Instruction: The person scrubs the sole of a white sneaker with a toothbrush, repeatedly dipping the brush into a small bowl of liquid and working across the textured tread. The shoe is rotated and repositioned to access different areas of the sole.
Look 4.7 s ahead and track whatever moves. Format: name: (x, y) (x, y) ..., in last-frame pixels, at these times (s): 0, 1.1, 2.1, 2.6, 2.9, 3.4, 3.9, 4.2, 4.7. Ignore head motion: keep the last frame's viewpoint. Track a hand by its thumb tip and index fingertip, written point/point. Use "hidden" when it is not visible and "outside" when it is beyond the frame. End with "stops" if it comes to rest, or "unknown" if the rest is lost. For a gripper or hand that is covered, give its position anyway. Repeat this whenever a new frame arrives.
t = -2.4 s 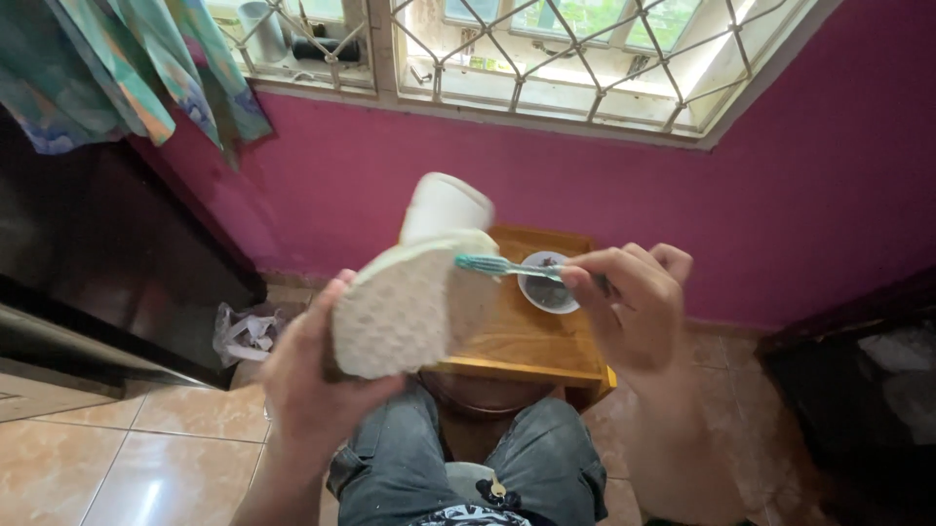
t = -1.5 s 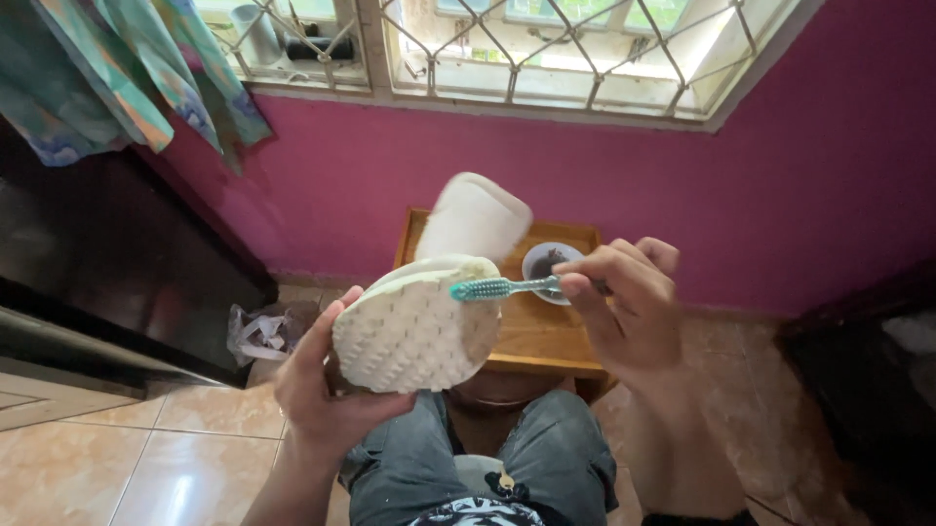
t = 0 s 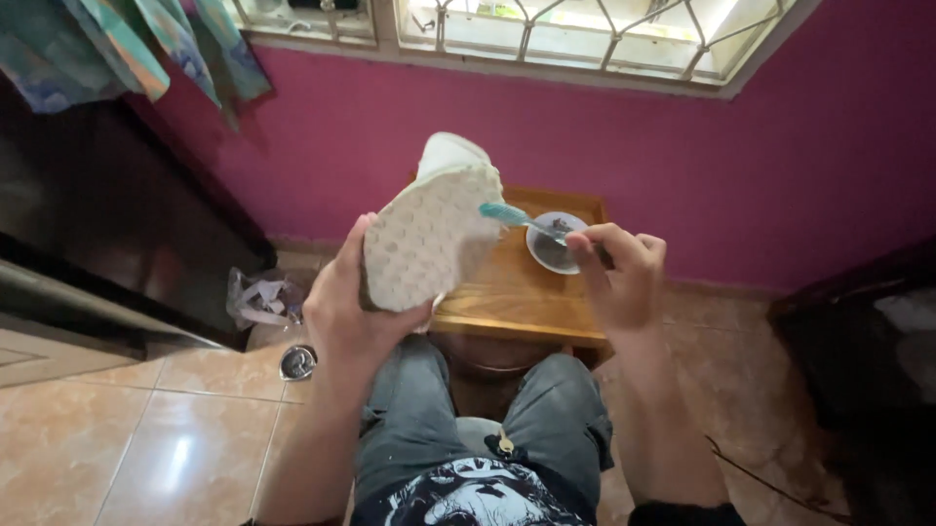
white sneaker with studded sole: (431, 234) (429, 335) (437, 324) (454, 336) (463, 341) (469, 344) (482, 355) (486, 363) (480, 358)
teal toothbrush: (538, 226) (498, 299) (552, 333) (572, 343) (518, 315) (550, 296) (556, 312) (568, 313) (549, 319)
left hand: (432, 291)/(360, 218) (433, 378)/(375, 325) (443, 367)/(398, 303) (451, 385)/(414, 313) (460, 388)/(422, 319) (466, 392)/(428, 321) (468, 402)/(438, 329) (471, 410)/(442, 334) (469, 410)/(435, 330)
right hand: (567, 238)/(576, 244) (523, 306)/(528, 311) (573, 346)/(550, 360) (585, 337)/(579, 359) (521, 303)/(547, 304) (562, 292)/(593, 294) (557, 308)/(591, 303) (578, 303)/(608, 302) (560, 310)/(591, 311)

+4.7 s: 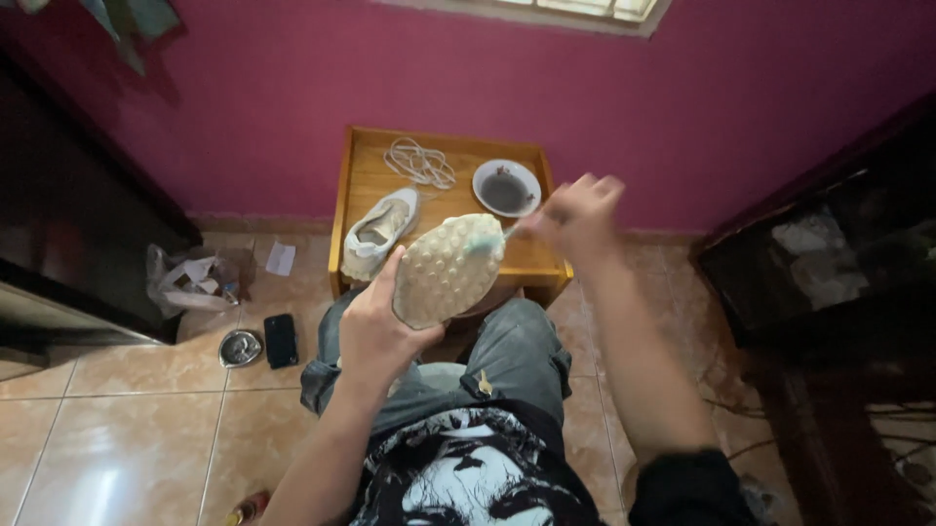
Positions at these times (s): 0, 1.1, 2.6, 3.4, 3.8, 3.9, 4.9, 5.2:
white sneaker with studded sole: (448, 270) (453, 275) (444, 264) (459, 279) (464, 288) (461, 287) (451, 277) (447, 271)
teal toothbrush: (509, 234) (503, 256) (521, 235) (478, 283) (499, 241) (486, 276) (541, 251) (534, 271)
left hand: (441, 324)/(399, 245) (450, 323)/(410, 248) (440, 316)/(384, 244) (457, 329)/(408, 256) (450, 335)/(415, 259) (452, 336)/(417, 258) (445, 325)/(397, 252) (442, 323)/(392, 251)
right hand: (518, 224)/(548, 219) (506, 248)/(537, 243) (529, 225)/(567, 234) (479, 272)/(524, 262) (500, 244)/(544, 240) (476, 269)/(523, 257) (551, 244)/(584, 250) (540, 261)/(572, 269)

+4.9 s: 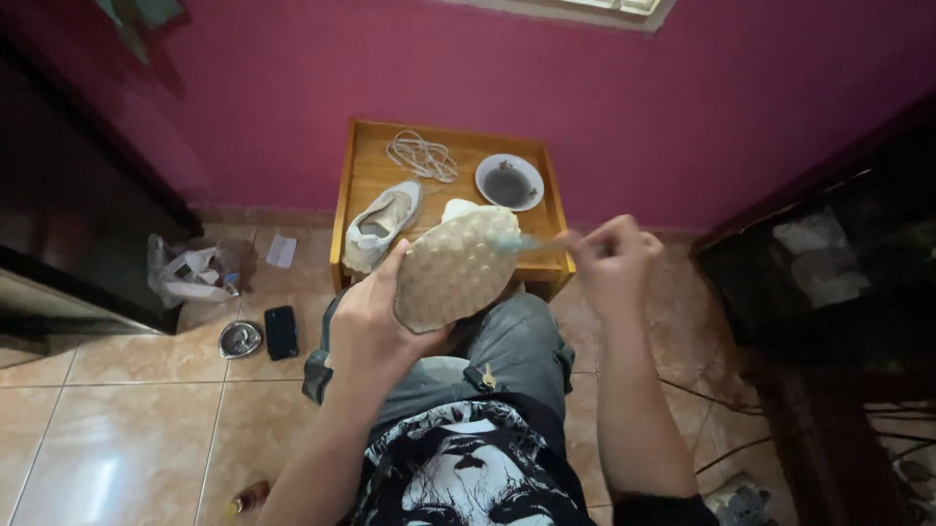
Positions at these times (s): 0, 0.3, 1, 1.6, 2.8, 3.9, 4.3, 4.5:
white sneaker with studded sole: (455, 267) (452, 262) (456, 261) (460, 315) (485, 286) (438, 266) (434, 259) (431, 256)
teal toothbrush: (546, 244) (538, 264) (543, 305) (524, 341) (573, 329) (551, 222) (480, 262) (523, 242)
left hand: (448, 316)/(402, 242) (445, 314)/(396, 240) (469, 320)/(396, 237) (432, 362)/(443, 273) (446, 331)/(416, 247) (435, 311)/(357, 264) (432, 302)/(349, 259) (429, 303)/(337, 261)
right hand: (556, 237)/(589, 243) (545, 253)/(576, 262) (496, 310)/(496, 305) (506, 361)/(515, 276) (531, 333)/(575, 245) (576, 270)/(576, 228) (504, 304)/(496, 289) (543, 293)/(533, 256)

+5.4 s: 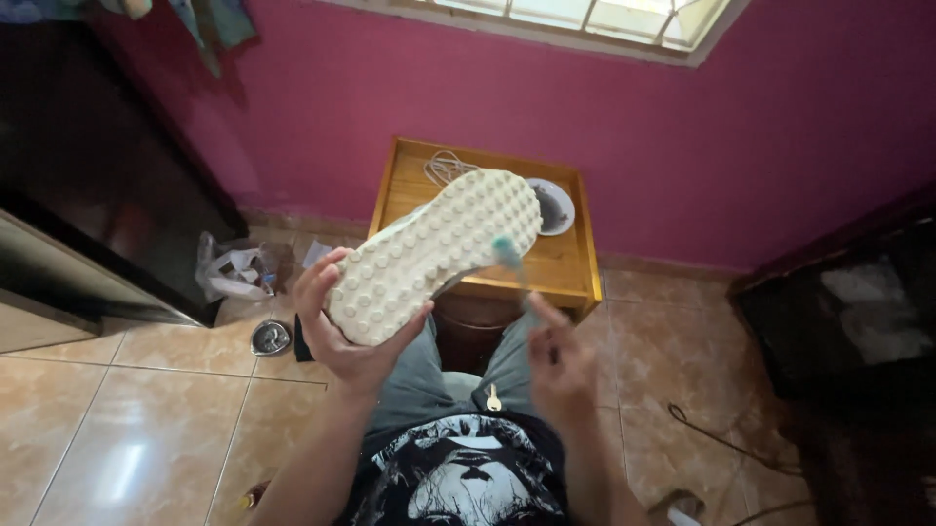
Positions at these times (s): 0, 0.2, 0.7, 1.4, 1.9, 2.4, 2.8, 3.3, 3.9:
teal toothbrush: (524, 285) (532, 282) (509, 287) (507, 296) (502, 298) (517, 289) (527, 284) (523, 286) (558, 282)
right hand: (538, 333)/(535, 296) (540, 323)/(541, 288) (517, 326)/(514, 292) (518, 332)/(508, 298) (519, 340)/(509, 309) (533, 330)/(528, 296) (543, 327)/(535, 294) (542, 326)/(528, 295) (570, 324)/(568, 290)

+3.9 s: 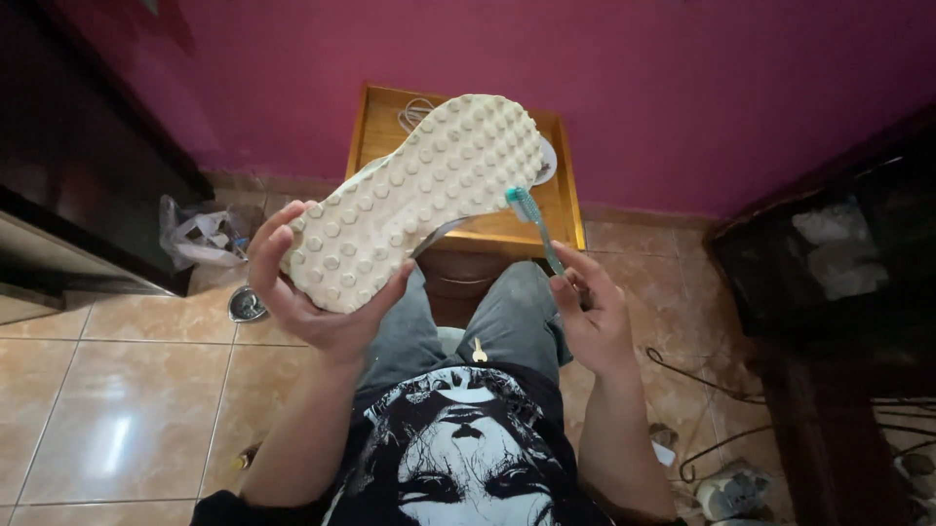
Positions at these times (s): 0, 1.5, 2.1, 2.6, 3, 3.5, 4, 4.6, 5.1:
white sneaker with studded sole: (414, 199) (403, 203) (389, 202) (383, 225) (382, 239) (380, 247) (336, 242) (304, 230) (318, 236)
teal toothbrush: (546, 238) (577, 239) (576, 242) (583, 236) (587, 245) (552, 289) (588, 261) (458, 255) (417, 246)
left hand: (412, 254)/(281, 233) (398, 272)/(273, 247) (383, 278)/(242, 260) (372, 301)/(232, 281) (379, 312)/(249, 297) (381, 309)/(246, 301) (341, 301)/(202, 308) (316, 278)/(194, 292) (330, 293)/(198, 301)
right hand: (558, 281)/(556, 246) (586, 281)/(585, 250) (583, 280)/(581, 249) (590, 277)/(588, 247) (593, 286)/(588, 263) (558, 317)/(551, 306) (581, 294)/(574, 278) (473, 279)/(465, 263) (432, 270)/(429, 262)

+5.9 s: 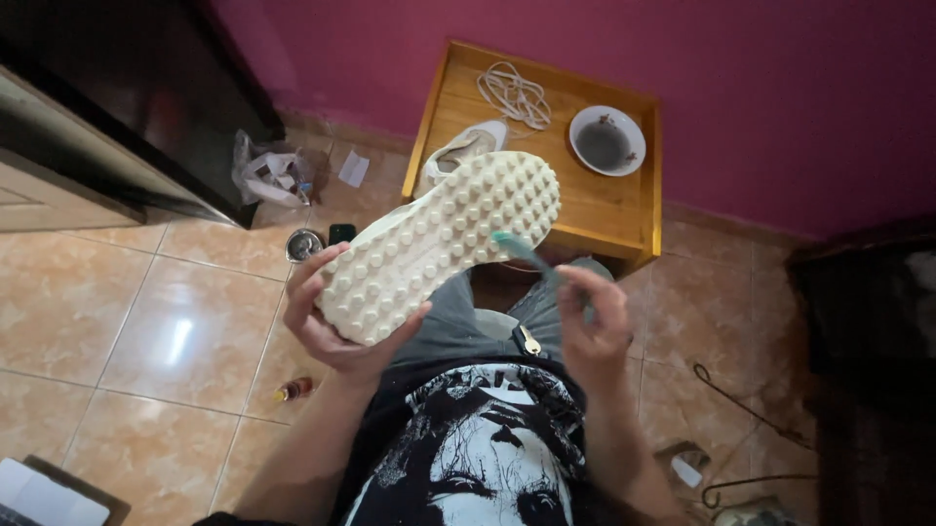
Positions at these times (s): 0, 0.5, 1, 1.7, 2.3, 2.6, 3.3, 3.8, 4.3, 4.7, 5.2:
white sneaker with studded sole: (436, 244) (432, 236) (423, 235) (422, 236) (339, 194) (286, 184) (386, 201) (437, 204) (492, 201) (448, 191) (481, 212)
teal toothbrush: (538, 264) (470, 293) (466, 282) (478, 267) (462, 244) (491, 250) (545, 260) (663, 252) (736, 173) (624, 164) (553, 198)
left hand: (430, 300)/(312, 277) (431, 296)/(331, 275) (425, 284)/(329, 270) (424, 292)/(321, 269) (339, 258)/(203, 266) (280, 278)/(168, 293) (379, 286)/(261, 284) (426, 304)/(312, 291) (479, 278)/(364, 247) (444, 258)/(322, 222) (481, 280)/(373, 216)
right hand: (562, 290)/(561, 269) (504, 313)/(494, 294) (496, 293)/(483, 283) (525, 278)/(515, 267) (452, 273)/(446, 281) (485, 244)/(470, 242) (516, 267)/(506, 263) (633, 236)/(617, 228) (755, 200)/(742, 182) (670, 138)/(682, 149) (598, 159)/(616, 153)

